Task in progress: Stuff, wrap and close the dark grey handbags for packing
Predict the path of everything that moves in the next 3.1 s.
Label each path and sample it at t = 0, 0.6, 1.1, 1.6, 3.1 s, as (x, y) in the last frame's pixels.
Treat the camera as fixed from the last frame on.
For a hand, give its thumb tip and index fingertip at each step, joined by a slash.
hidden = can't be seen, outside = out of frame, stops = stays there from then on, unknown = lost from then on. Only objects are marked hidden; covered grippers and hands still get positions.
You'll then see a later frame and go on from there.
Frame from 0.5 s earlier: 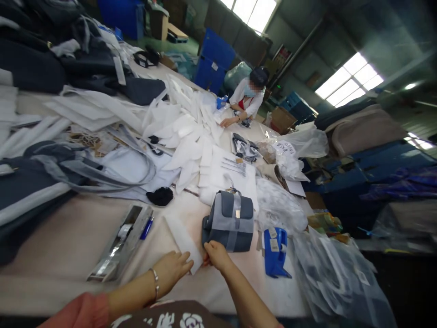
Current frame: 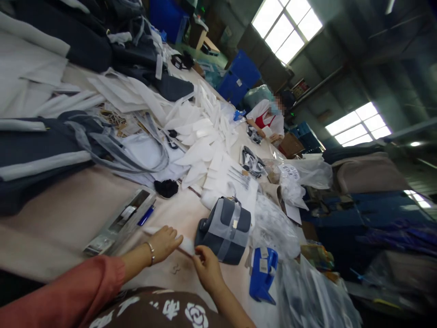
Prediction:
white foam strip: (174, 241) (196, 226) (205, 225) (201, 212) (207, 222)
left hand: (175, 245)/(182, 239) (197, 222)/(198, 224) (210, 218)/(209, 219) (201, 213)/(200, 215) (216, 217)/(217, 210)
right hand: (197, 258)/(195, 250) (214, 218)/(218, 216) (218, 219)/(222, 218) (219, 219)/(222, 217) (218, 217)/(219, 215)

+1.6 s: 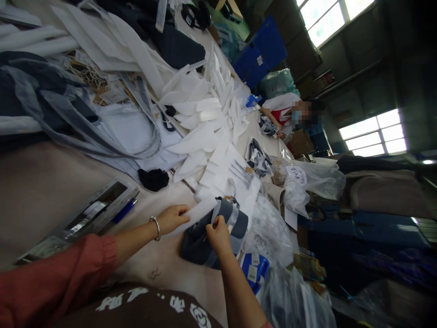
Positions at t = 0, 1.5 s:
white foam strip: (191, 217) (198, 225)
left hand: (191, 218)/(190, 219) (209, 221)/(211, 212)

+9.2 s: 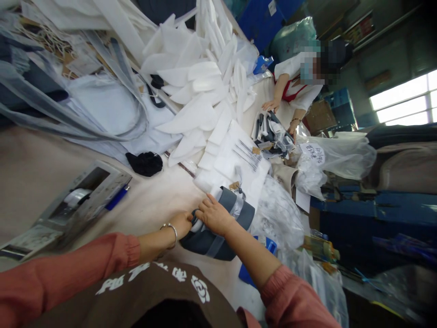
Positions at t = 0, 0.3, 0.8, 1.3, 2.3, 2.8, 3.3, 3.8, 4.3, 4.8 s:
dark grey flap handbag with gold clasp: (218, 226) (221, 225) (222, 227) (206, 222) (203, 214) (203, 214) (203, 214) (203, 214) (216, 220) (231, 229)
white foam strip: (202, 215) (200, 214) (208, 210) (191, 198) (198, 182) stops
white foam strip: hidden hidden hidden hidden hidden (222, 301) (252, 306) (252, 277) (247, 263) (246, 251)
left hand: (189, 225)/(192, 226) (191, 226)/(194, 218) (202, 235)/(195, 207) (182, 224)/(185, 203) unknown
right hand: (200, 217)/(199, 217) (198, 216)/(196, 213) (243, 236)/(248, 223) (229, 239)/(235, 227) (234, 273)/(233, 263) (230, 320)/(238, 302) (253, 307)/(245, 298) (253, 287)/(251, 282) (248, 266)/(246, 269) (247, 262)/(246, 256)

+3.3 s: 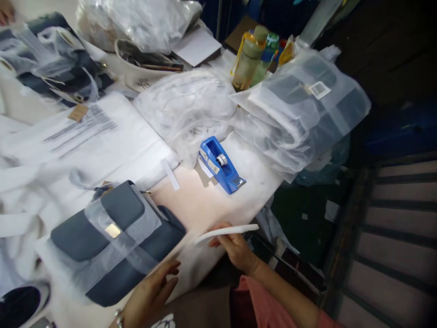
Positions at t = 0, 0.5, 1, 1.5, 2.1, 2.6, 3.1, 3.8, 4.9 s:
dark grey flap handbag with gold clasp: (117, 243) (117, 243) (125, 237) (130, 229) (131, 211) (132, 222) (128, 228) (125, 227) (117, 227)
white foam strip: (222, 233) (197, 218) (192, 210) (181, 204) (182, 200) (186, 200) (185, 212) (170, 214) (160, 214)
left hand: (176, 280)/(181, 266) (196, 224)/(195, 219) (151, 213)/(151, 202) (150, 201)/(154, 192) (173, 198)/(168, 193) (164, 213)/(170, 204) (147, 211)/(156, 209) (151, 210)/(158, 207) (151, 213)/(156, 214)
right hand: (217, 237)/(212, 237) (208, 221)/(203, 220) (197, 207)/(200, 210) (195, 205)/(190, 204) (191, 207)/(186, 202) (193, 202)/(190, 202) (190, 210)/(187, 211) (160, 203)/(161, 206) (172, 228)/(172, 236)

